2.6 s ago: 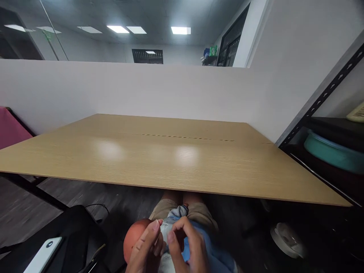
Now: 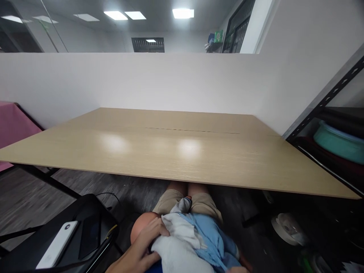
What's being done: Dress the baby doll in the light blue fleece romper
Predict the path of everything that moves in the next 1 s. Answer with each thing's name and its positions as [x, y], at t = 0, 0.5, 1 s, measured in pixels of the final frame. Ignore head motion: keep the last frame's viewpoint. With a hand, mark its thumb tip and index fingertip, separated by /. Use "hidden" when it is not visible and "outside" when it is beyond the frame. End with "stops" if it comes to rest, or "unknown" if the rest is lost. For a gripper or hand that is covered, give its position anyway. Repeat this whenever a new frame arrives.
baby doll in white outfit: [176, 249] [176, 245] [174, 238]
left hand: [164, 250]/[170, 242] [159, 250]/[166, 235] [160, 249]/[170, 252]

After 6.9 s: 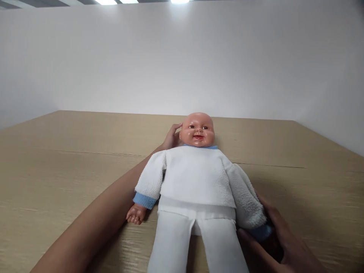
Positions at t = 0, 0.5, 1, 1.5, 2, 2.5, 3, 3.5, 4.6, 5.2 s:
baby doll in white outfit: [198, 190] [198, 189] [196, 190] [195, 186] [197, 191] [198, 198] stops
left hand: [182, 123]/[195, 130] [185, 126]/[197, 132] [187, 128]/[197, 134] [180, 130]/[187, 132] [162, 160]/[166, 153] [171, 175]/[164, 160] unknown
right hand: [244, 226]/[248, 193] [242, 229]/[251, 189] [242, 224]/[262, 187] [242, 225]/[260, 186] [239, 220]/[260, 182] [261, 259]/[282, 209] outside outside unknown

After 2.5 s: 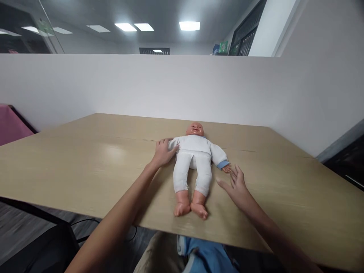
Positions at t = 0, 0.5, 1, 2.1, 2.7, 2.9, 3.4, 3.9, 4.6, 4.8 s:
light blue fleece romper: [205, 256] [205, 256] [210, 257] [208, 262] [201, 176] [202, 170] [203, 157] [203, 162] [208, 153] [208, 158]
left hand: [179, 146]/[175, 141] outside outside [227, 214]/[219, 192] [217, 141]/[215, 138] [205, 143]/[207, 141] [196, 141]/[191, 145] [196, 139]/[190, 145] [196, 136]/[193, 147] [192, 148]/[200, 151]
right hand: [218, 178]/[235, 166] outside/[260, 264] [231, 252]/[228, 250] [263, 271]/[239, 228] [215, 179]/[202, 157] [209, 161]/[201, 143] unknown

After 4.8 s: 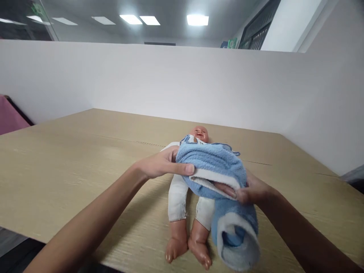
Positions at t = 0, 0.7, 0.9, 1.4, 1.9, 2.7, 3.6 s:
light blue fleece romper: [216, 182] [193, 216] [192, 212] [193, 225] [191, 241] [192, 206] [201, 215]
left hand: [196, 173]/[205, 171] [185, 214]/[185, 203] [179, 212]/[180, 201] [182, 225]/[181, 207] unknown
right hand: [238, 200]/[215, 183] [199, 214]/[200, 212] [199, 212]/[199, 210] [195, 225]/[195, 219] [189, 235]/[189, 209] [195, 215]/[192, 183] [216, 204]/[209, 183]

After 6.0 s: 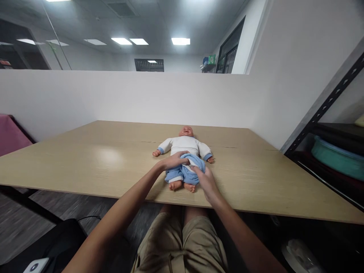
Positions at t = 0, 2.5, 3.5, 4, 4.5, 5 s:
light blue fleece romper: [187, 171] [186, 171] [188, 178] [186, 165] [184, 161] [184, 168]
right hand: [191, 166]/[191, 163] [198, 173]/[197, 174] unknown

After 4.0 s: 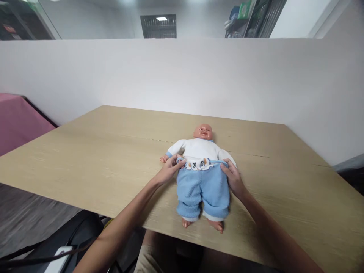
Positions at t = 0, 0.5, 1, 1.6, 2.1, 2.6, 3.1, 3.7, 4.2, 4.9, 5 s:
light blue fleece romper: [203, 187] [202, 187] [199, 187] [200, 184] [199, 184] [200, 183] [200, 183] [201, 180] [200, 177] [199, 179] [199, 181]
left hand: [187, 162]/[183, 166] [188, 170]/[184, 167] [191, 164]/[188, 159] [187, 159]/[185, 161] [189, 158]/[186, 160] [185, 158]/[189, 156] [187, 158]/[189, 157] [188, 155]/[187, 159] [186, 152]/[190, 151] [185, 154]/[187, 153] [185, 151]/[185, 154]
right hand: [221, 166]/[220, 168] [211, 166]/[212, 168] [214, 166]/[215, 169] [219, 163]/[221, 166] [216, 162]/[218, 168] [220, 160]/[215, 161] [218, 159]/[215, 158] [220, 159]/[219, 164] [221, 158]/[216, 155] [221, 161]/[218, 161] [223, 159]/[221, 163]

